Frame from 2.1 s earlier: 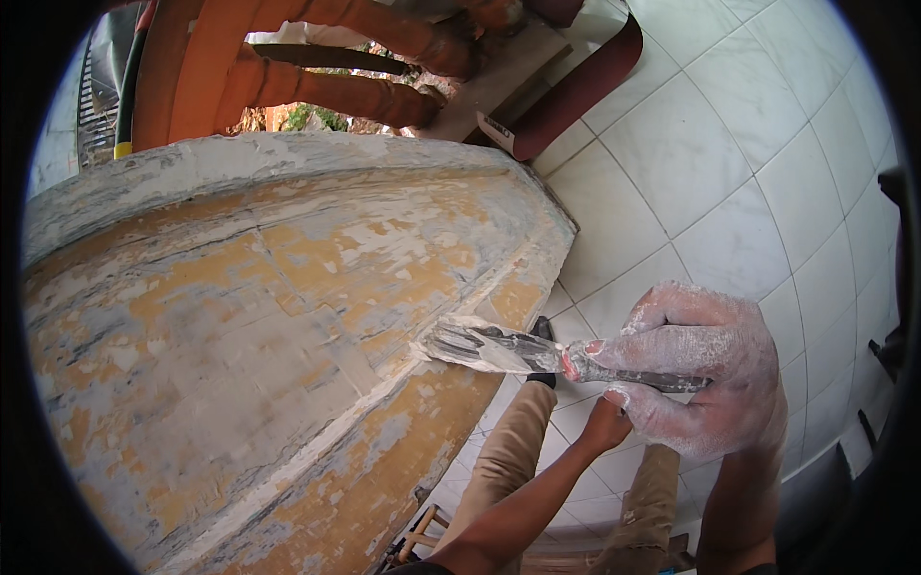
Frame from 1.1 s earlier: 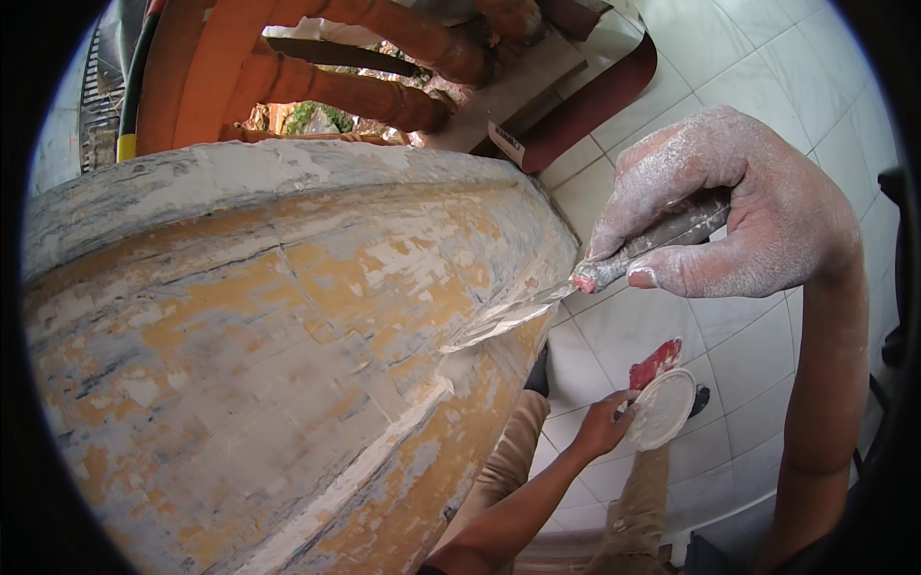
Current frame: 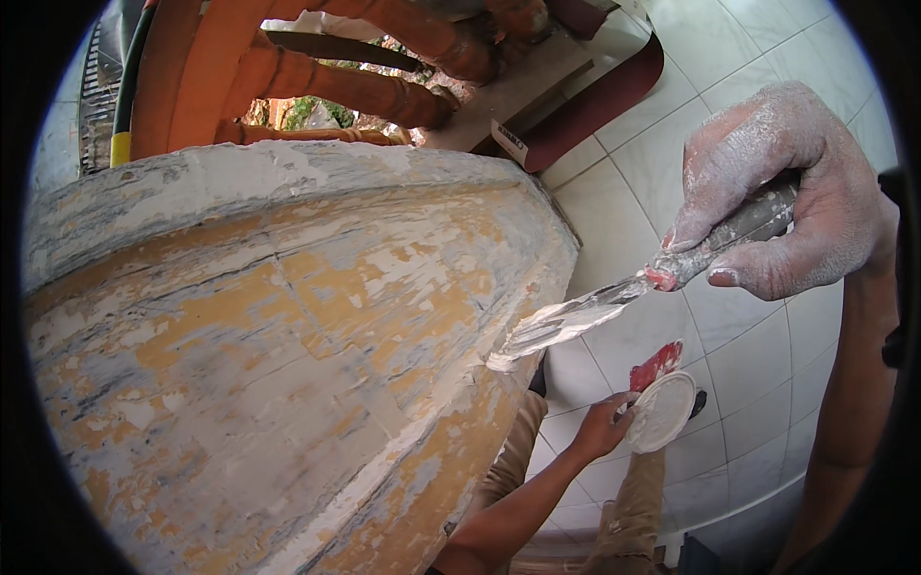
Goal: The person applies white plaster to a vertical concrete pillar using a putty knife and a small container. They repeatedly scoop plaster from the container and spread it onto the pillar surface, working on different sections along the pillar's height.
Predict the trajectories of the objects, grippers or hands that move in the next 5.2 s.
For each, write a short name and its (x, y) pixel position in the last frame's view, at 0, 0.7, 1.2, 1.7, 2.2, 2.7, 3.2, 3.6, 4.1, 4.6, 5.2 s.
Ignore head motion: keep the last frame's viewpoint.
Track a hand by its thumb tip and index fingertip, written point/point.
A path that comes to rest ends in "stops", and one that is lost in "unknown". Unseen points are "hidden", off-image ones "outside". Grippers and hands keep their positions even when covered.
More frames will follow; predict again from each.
putty knife with gray handle: (651, 279) (604, 370) (567, 364) (607, 365) (584, 380) (583, 419) (585, 458) (584, 462) (728, 340) (638, 221) (442, 264)
round white plaster container: (661, 411) (655, 422) (651, 426) (647, 430) (654, 413) (661, 397) (658, 411) (657, 411) (666, 410) (753, 368) (762, 354)
red plastic scraper: (655, 365) hidden hidden hidden hidden (653, 365) (652, 367) (651, 366) (650, 360) (718, 322) (704, 338)
left hand: (636, 409)/(635, 394) (635, 409)/(634, 393) (631, 413)/(630, 401) (629, 410)/(629, 391) (631, 409)/(631, 389) (633, 410)/(632, 390) (634, 410)/(634, 393) (631, 409)/(632, 394) (636, 413)/(634, 397) (714, 390)/(707, 366) (728, 380)/(717, 365)
right hand: (715, 291)/(682, 244) (673, 394)/(650, 355) (631, 398)/(620, 355) (653, 406)/(649, 361) (646, 411)/(632, 368) (617, 459)/(622, 427) (593, 485)/(616, 462) (598, 487)/(616, 463) (783, 393)/(791, 326) (643, 207)/(655, 157) (394, 297)/(452, 246)

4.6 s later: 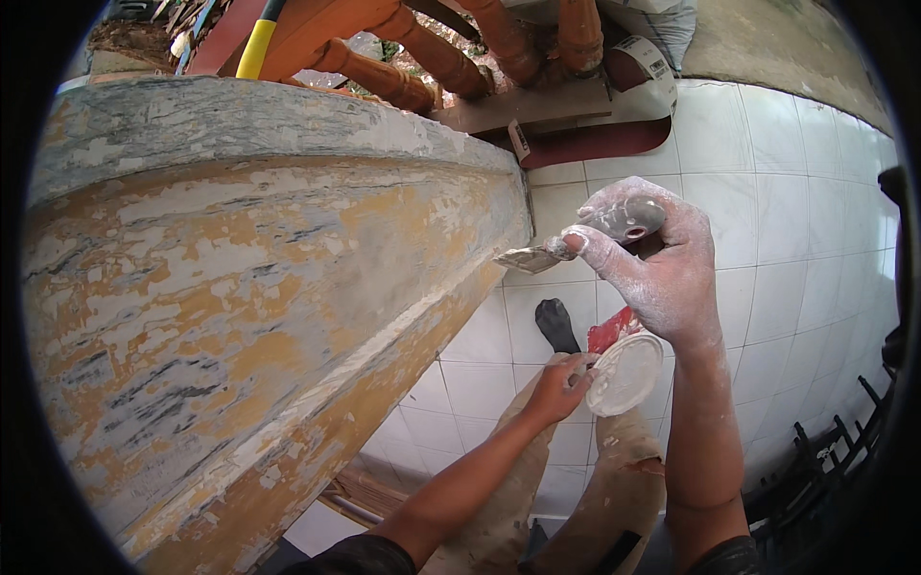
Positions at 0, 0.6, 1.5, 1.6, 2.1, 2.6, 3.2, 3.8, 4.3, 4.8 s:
putty knife with gray handle: (570, 244) (488, 225) (526, 217) (508, 226) (479, 220) (552, 205) (524, 306) (568, 375) (541, 375) (585, 438)
round white plaster container: (625, 374) (634, 366) (618, 375) (618, 377) (618, 376) (615, 377) (611, 377) (608, 376) (627, 364) (595, 384)
red plastic scraper: (610, 331) (596, 337) (590, 337) (590, 338) (583, 346) (587, 338) (583, 342) (580, 345) (592, 344) (584, 334)
left hand: (592, 375)/(593, 358) (603, 372)/(599, 360) (583, 389)/(582, 376) (583, 390)/(581, 377) (582, 388)/(581, 376) (579, 390)/(577, 378) (580, 396)/(579, 380) (568, 402)/(567, 387) (573, 406)/(575, 388) (542, 400)/(544, 384)
right hand: (573, 241)/(587, 226) (460, 230)/(493, 219) (514, 187)/(540, 201) (493, 203)/(524, 211) (451, 226)/(481, 218) (562, 164)/(574, 173) (532, 314)/(549, 301) (592, 410)/(624, 378) (575, 381)/(583, 369) (614, 468)/(608, 441)

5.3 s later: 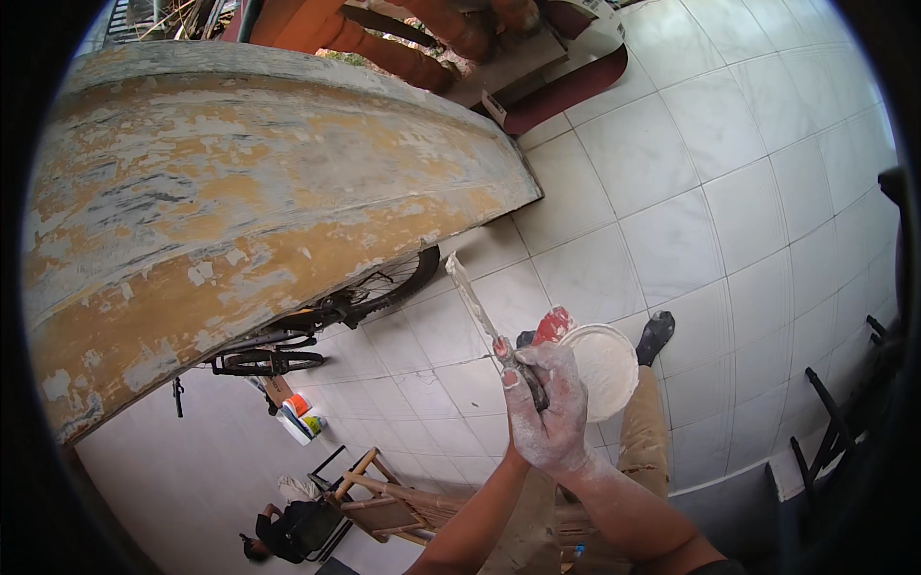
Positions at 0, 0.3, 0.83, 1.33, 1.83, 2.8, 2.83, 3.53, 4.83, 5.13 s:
putty knife with gray handle: (498, 345) (476, 327) (460, 311) (511, 291) (432, 305) (460, 331) (457, 332) (474, 308) (407, 284) (406, 326)
round white plaster container: (599, 371) (555, 374) (480, 374) (488, 375) (499, 377) (523, 387) (525, 388) (478, 402) (512, 393) (510, 394)
red plastic scraper: (548, 329) (488, 365) (450, 339) (454, 340) (452, 345) (447, 353) (445, 354) (458, 354) (483, 357) (481, 357)
left hand: (556, 403)/(554, 390) (501, 399)/(501, 387) (447, 382)/(451, 372) (450, 382)/(454, 373) (461, 393)/(458, 377) (461, 392)/(462, 377) (462, 393)/(462, 378) (462, 390)/(465, 380) (474, 396)/(475, 387) (472, 397)/(472, 387)
right hand: (510, 376)/(521, 358) (479, 361)/(488, 348) (467, 338)/(472, 324) (521, 312)/(525, 306) (419, 336)/(442, 321) (462, 365)/(474, 339) (460, 370)/(471, 343) (483, 335)/(483, 308) (381, 326)/(413, 313) (383, 355)/(410, 340)

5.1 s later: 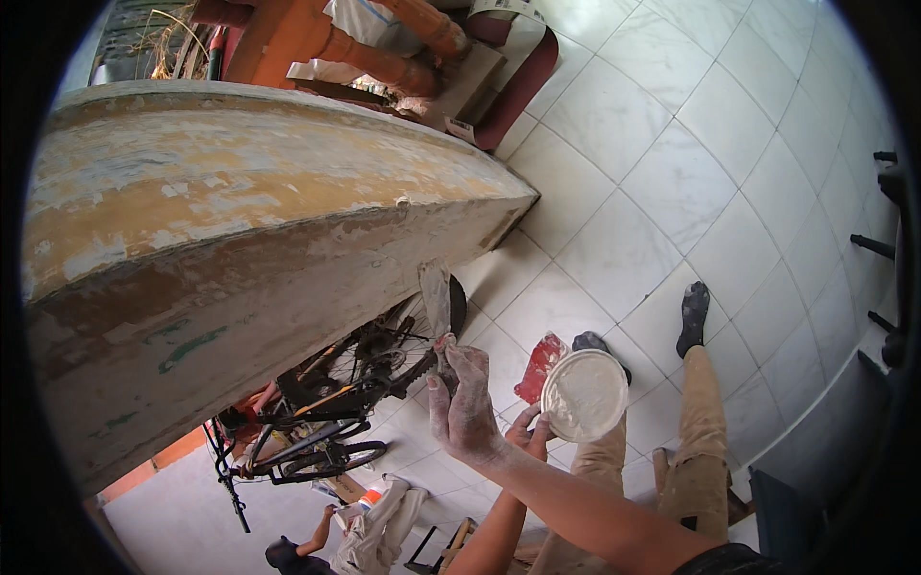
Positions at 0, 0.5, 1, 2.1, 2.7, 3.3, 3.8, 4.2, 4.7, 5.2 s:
putty knife with gray handle: (442, 335) (434, 363) (495, 278) (507, 292) (491, 257) (529, 263) (457, 312) (482, 377) (452, 323) (508, 374)
round white plaster container: (584, 395) (590, 393) (630, 392) (620, 387) (587, 408) (584, 401) (562, 416) (541, 428) (574, 450) (567, 435)
red plastic scraper: (540, 369) (544, 366) hidden hidden (547, 374) (543, 368) (526, 380) (512, 391) (518, 416) (516, 401)
left hand: (545, 414)/(542, 404) (550, 415)/(550, 405) (564, 422)/(563, 412) (561, 421)/(557, 409) (560, 410)/(558, 399) (555, 408)/(555, 398) (552, 415)/(552, 402) (530, 438)/(528, 425) (544, 439)/(543, 425) (550, 437)/(547, 422)
right hand: (428, 379)/(450, 346) (421, 404)/(440, 363) (502, 333)/(507, 292) (520, 342)/(521, 304) (527, 279)/(503, 251) (567, 269)/(537, 257) (490, 312)/(460, 298) (534, 408)/(502, 382) (502, 324)/(473, 317) (544, 389)/(530, 379)

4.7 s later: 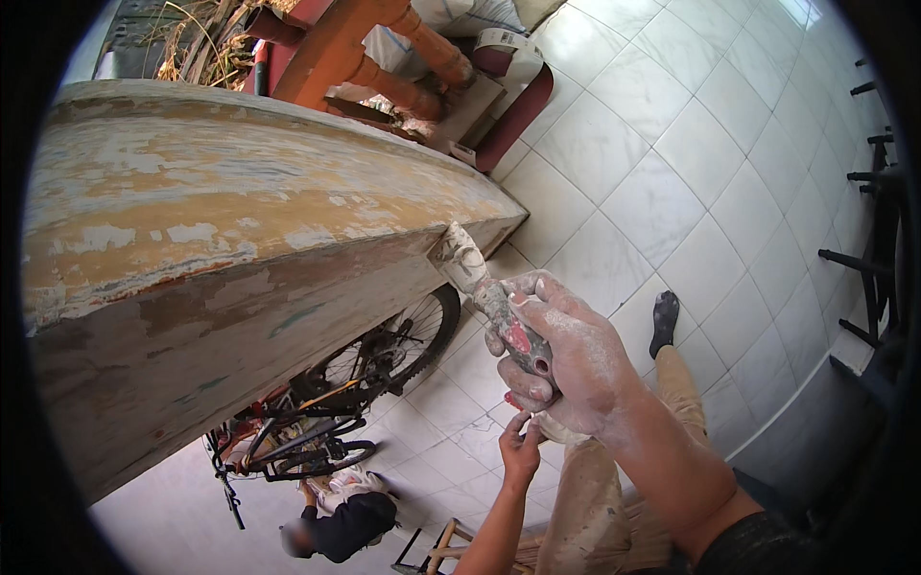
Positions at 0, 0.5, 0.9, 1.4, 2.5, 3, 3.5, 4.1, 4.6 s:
putty knife with gray handle: (492, 300) (523, 338) (643, 374) (673, 372) (546, 199) (523, 194) (524, 177) (513, 221) (504, 233)
round white plaster container: (561, 428) (554, 416) (549, 406) (570, 402) (639, 288) (664, 265) (666, 260) (668, 265) (664, 257)
red plastic scraper: (512, 400) (511, 387) (510, 377) (529, 369) (607, 266) (628, 253) stops
left hand: (535, 419)/(534, 408) (541, 417)/(537, 405) (511, 420)/(511, 410) (527, 414)/(529, 406) (612, 297)/(610, 296) (641, 279)/(639, 280) (644, 280)/(641, 280) (647, 286)/(645, 286) (642, 276)/(641, 277)
right hand: (524, 300)/(505, 297) (548, 348)/(538, 343) (657, 389)/(651, 383) (689, 387)/(689, 387) (547, 187)/(554, 188) (528, 190)/(536, 187) (532, 156)/(541, 157) (530, 240)/(528, 220) (524, 255)/(515, 231)

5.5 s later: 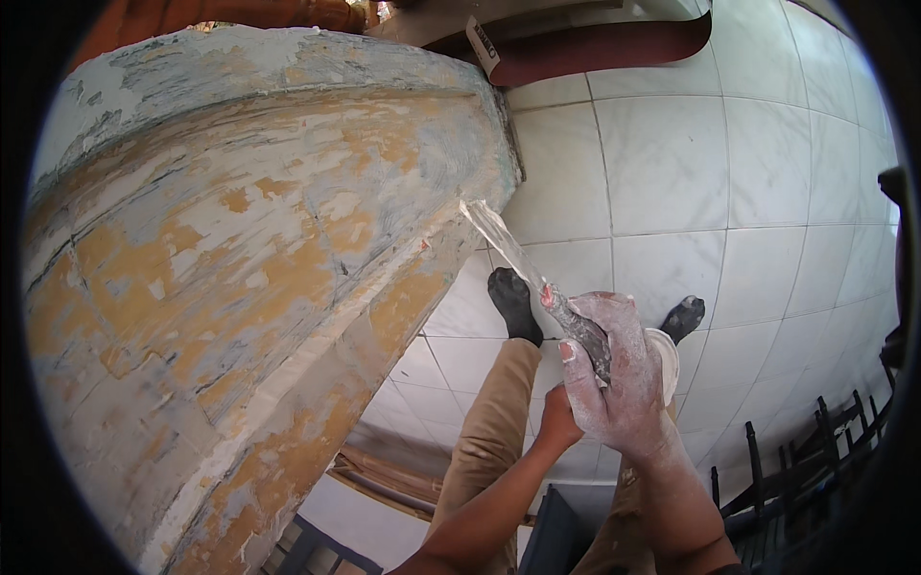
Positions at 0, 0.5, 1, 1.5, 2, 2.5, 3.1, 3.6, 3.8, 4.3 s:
putty knife with gray handle: (543, 290) (514, 267) (531, 242) (551, 201) (530, 209) (528, 209) (580, 215) (520, 275) (507, 325) (562, 228)
round white plaster container: (662, 367) (626, 391) (635, 372) (640, 369) (638, 369) (639, 370) (638, 368) (622, 384) (610, 395) (635, 369)
red plastic scraper: (596, 346) (588, 350) (605, 327) (607, 322) (606, 323) (605, 323) (605, 323) (590, 338) (615, 300) (603, 325)
right hand: (567, 353)/(577, 308) (563, 303)/(545, 271) (593, 252)/(567, 233) (612, 212)/(603, 193) (586, 214)/(571, 198) (593, 213)/(571, 192) (628, 218)/(621, 215) (569, 284)/(560, 275) (558, 356)/(564, 333) (609, 236)/(610, 239)

